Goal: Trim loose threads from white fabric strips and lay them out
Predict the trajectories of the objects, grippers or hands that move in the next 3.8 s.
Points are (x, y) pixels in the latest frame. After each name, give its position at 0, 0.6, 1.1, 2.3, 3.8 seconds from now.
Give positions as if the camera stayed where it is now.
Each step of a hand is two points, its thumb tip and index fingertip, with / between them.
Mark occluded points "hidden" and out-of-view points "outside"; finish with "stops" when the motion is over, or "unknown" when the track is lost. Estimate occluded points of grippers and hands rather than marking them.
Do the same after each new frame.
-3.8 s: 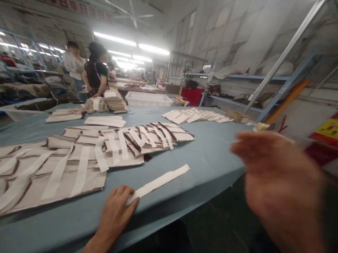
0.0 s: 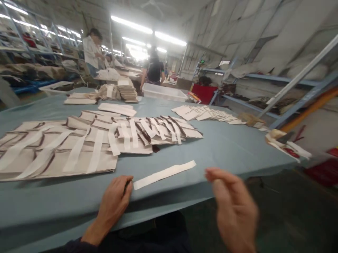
stack of white fabric strips: (165, 174) (166, 173) (166, 172) (166, 172) (173, 170)
left hand: (131, 184)/(133, 182) (121, 181)/(125, 176) (123, 182)/(126, 178) (140, 186)/(142, 181) (150, 189)/(154, 182)
right hand: (206, 183)/(204, 176) (137, 191)/(139, 188) (143, 183)/(142, 187) (165, 173)/(165, 179) (160, 174)/(161, 181)

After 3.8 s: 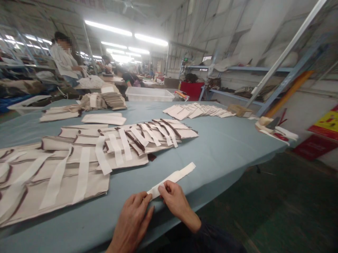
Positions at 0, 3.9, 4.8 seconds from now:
left hand: (151, 205)/(154, 195) (133, 198)/(135, 188) (115, 196)/(121, 191)
right hand: (160, 185)/(162, 193) (176, 191)/(174, 184) (150, 199)/(151, 207)

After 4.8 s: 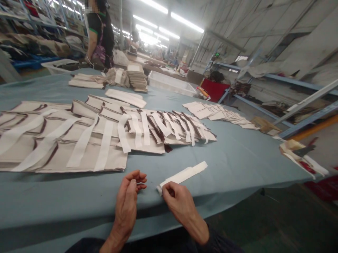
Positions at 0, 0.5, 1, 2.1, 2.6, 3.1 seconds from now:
stack of white fabric strips: (184, 175) (187, 173) (188, 173) (177, 178) (173, 174) (174, 176)
white fabric strip: hidden hidden hidden (202, 174) (204, 164) (200, 165)
left hand: (135, 176)/(138, 173) (167, 188)/(163, 188) (166, 185)/(164, 196) (148, 183)/(145, 191) (149, 181)/(145, 191) (153, 174)/(146, 174)
right hand: (163, 189)/(162, 196) (176, 181)/(174, 186) (174, 182)/(170, 187) (222, 173)/(222, 171) (228, 160)/(229, 157) (221, 163)/(219, 163)

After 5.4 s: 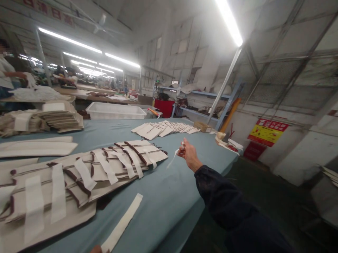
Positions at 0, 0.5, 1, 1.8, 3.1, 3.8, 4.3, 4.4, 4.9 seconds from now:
stack of white fabric strips: hidden hidden (124, 222) outside outside outside outside outside outside
white fabric strip: (176, 155) (177, 189) (178, 195) stops
right hand: (183, 138)/(181, 145) (187, 185)/(188, 192) (198, 185)/(194, 189) outside outside outside outside outside outside

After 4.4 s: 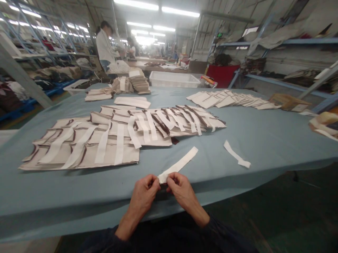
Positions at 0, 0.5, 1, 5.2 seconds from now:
left hand: (159, 179)/(159, 189) (146, 176)/(146, 175) (159, 189)/(160, 179) unknown
right hand: (167, 178)/(165, 182) (169, 177)/(169, 181) (178, 168)/(177, 171) (247, 159)/(231, 156)

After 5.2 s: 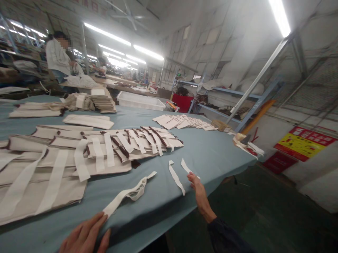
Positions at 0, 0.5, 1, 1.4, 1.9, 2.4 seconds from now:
right hand: (194, 177)/(186, 176) (141, 229)/(138, 224) (102, 235)/(104, 232) (106, 228)/(102, 234) (110, 244)/(106, 250) (114, 252)/(107, 250)

